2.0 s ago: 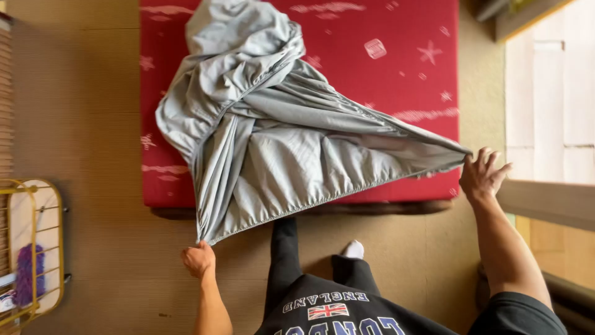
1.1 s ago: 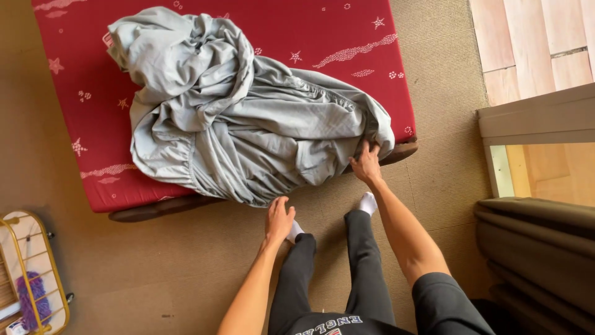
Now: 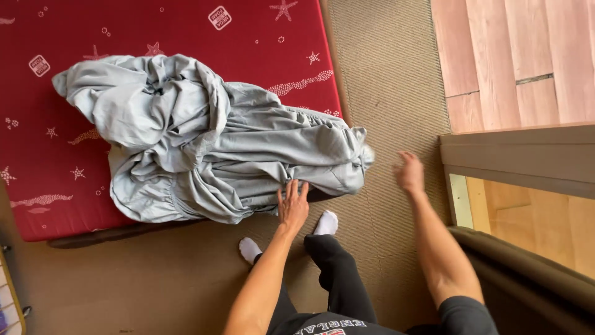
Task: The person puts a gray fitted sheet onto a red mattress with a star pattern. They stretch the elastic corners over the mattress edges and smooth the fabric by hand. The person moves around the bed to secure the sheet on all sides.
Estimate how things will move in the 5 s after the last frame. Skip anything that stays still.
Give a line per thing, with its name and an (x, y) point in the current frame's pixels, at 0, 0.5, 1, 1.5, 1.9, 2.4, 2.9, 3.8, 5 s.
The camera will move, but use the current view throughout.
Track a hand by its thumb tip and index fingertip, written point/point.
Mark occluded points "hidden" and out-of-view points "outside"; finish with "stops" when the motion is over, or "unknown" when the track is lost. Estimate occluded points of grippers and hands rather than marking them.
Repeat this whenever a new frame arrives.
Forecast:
gray fitted sheet: (209, 140) (208, 152) (204, 170) (189, 153) (92, 174) (161, 163) (140, 170) (139, 180) (160, 171)
left hand: (305, 200)/(306, 183) (299, 237)/(305, 225) (197, 238)/(181, 220) (148, 224)/(134, 203) (37, 259)/(21, 253) (113, 241)/(110, 229) (52, 229)/(41, 214) (31, 248)/(26, 231) (21, 248)/(24, 228)
right hand: (392, 166)/(399, 152) (355, 198)/(363, 169) (244, 188)/(239, 156) (170, 189)/(148, 163) outside (122, 229)/(126, 219) (91, 248)/(93, 224) (89, 264)/(88, 244) (83, 255)/(89, 231)

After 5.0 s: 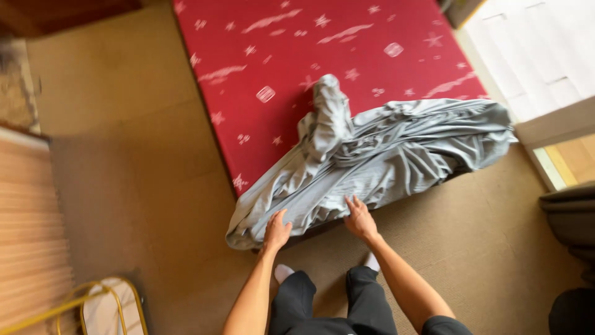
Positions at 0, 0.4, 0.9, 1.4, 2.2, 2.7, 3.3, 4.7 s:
gray fitted sheet: (363, 158) (363, 158) (363, 158) (363, 158) (363, 158) (363, 158) (363, 158) (407, 97)
left hand: (289, 222)/(284, 208) (376, 179)/(372, 163) (451, 148)/(442, 135) (509, 90)/(496, 77) (516, 86)/(496, 85) (474, 62)/(454, 69) (451, 62)/(440, 76) outside
right hand: (344, 217)/(347, 195) (458, 182)/(472, 159) (565, 147)/(574, 130) outside (579, 18)/outside (497, 3)/outside (444, 6)/(422, 10) outside

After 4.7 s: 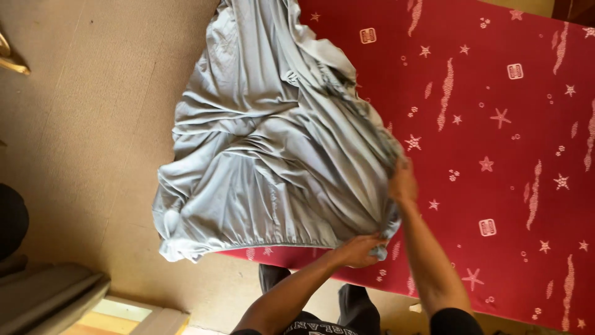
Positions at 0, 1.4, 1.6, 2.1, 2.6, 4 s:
gray fitted sheet: (274, 154) (318, 171) (331, 187) (370, 191) (370, 208) (408, 224)
left hand: (379, 259)/(389, 239) (440, 269)/(439, 251) (495, 295)/(494, 278) (562, 323)/(556, 300) (507, 330)/(496, 315) (558, 332)/(539, 314)
right hand: (396, 177)/(400, 155) (458, 224)/(447, 204) (514, 248)/(502, 228) (594, 295)/(584, 264) (487, 293)/(478, 289) (583, 308)/(570, 300)

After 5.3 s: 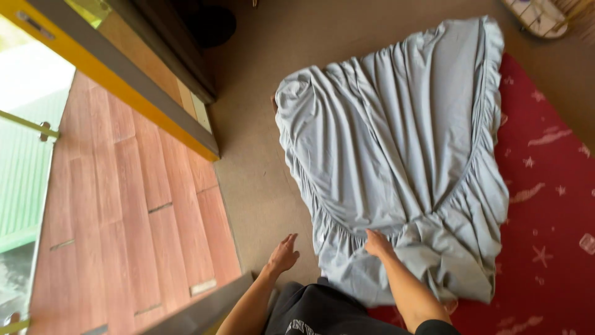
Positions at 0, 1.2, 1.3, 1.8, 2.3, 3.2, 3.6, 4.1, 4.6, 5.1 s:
gray fitted sheet: (395, 158) (395, 158) (395, 158) (395, 158) (395, 158) (401, 124) (403, 120) (408, 115) (404, 114) (395, 133)
red star-patterned mattress: (544, 205) (544, 205) (544, 205) (544, 205) (544, 205) (544, 205) (521, 59) (516, 35) (502, 5) outside
left hand: (297, 251)/(297, 230) (286, 36)/(294, 27) (295, 33)/(305, 28) (321, 30)/(334, 35) (335, 57)/(345, 66) (356, 58)/(363, 63) (337, 73)/(352, 71) (351, 75)/(352, 81) (358, 47)/(364, 52) (336, 65)/(348, 70)
right hand: (368, 241)/(367, 227) (311, 85)/(323, 82) (318, 85)/(329, 84) (289, 90)/(296, 103) (297, 97)/(283, 115) (303, 98)/(291, 100) (307, 89)/(301, 98) (309, 80)/(301, 99) (295, 91)/(294, 101) (306, 89)/(293, 106)

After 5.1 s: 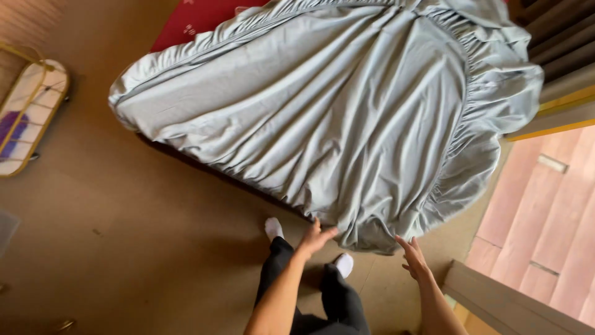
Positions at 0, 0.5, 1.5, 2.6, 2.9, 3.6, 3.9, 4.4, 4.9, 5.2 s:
gray fitted sheet: (339, 116) (341, 119) (328, 104) (321, 95) stops
red star-patterned mattress: (205, 20) (205, 20) outside outside outside outside outside outside outside outside
left hand: (338, 231)/(318, 217) (233, 167)/(231, 174) (227, 144)/(232, 145) (196, 147)/(197, 143) (134, 109)/(137, 103) outside outside outside outside outside
right hand: (396, 237)/(414, 237) (342, 220)/(346, 233) (320, 194)/(320, 195) (269, 187)/(273, 185) (214, 158)/(233, 160) (127, 25)/(153, 27) outside outside outside outside

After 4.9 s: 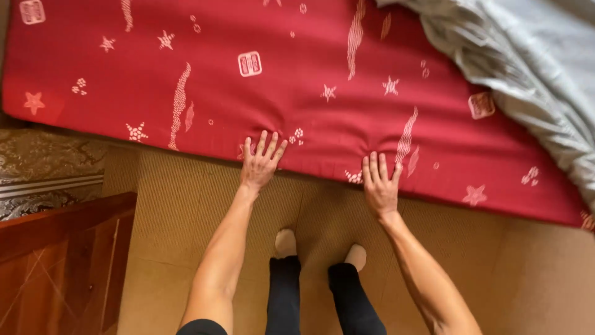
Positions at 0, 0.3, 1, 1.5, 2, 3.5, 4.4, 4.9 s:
red star-patterned mattress: (279, 79) (279, 67) (248, 15) outside outside outside stops
wooden door with brass handle: (60, 274) (60, 274) (60, 274) (60, 274) (60, 274) outside outside outside
left hand: (268, 159)/(285, 141) (267, 146)/(270, 138) (278, 128)/(279, 124) (266, 143)/(266, 142) (294, 136)/(289, 126) outside (59, 309)/outside outside
right hand: (370, 176)/(367, 157) (363, 167)/(363, 154) (380, 149)/(378, 144) (349, 133)/(346, 131) (368, 161)/(362, 147) outside (56, 312)/outside outside

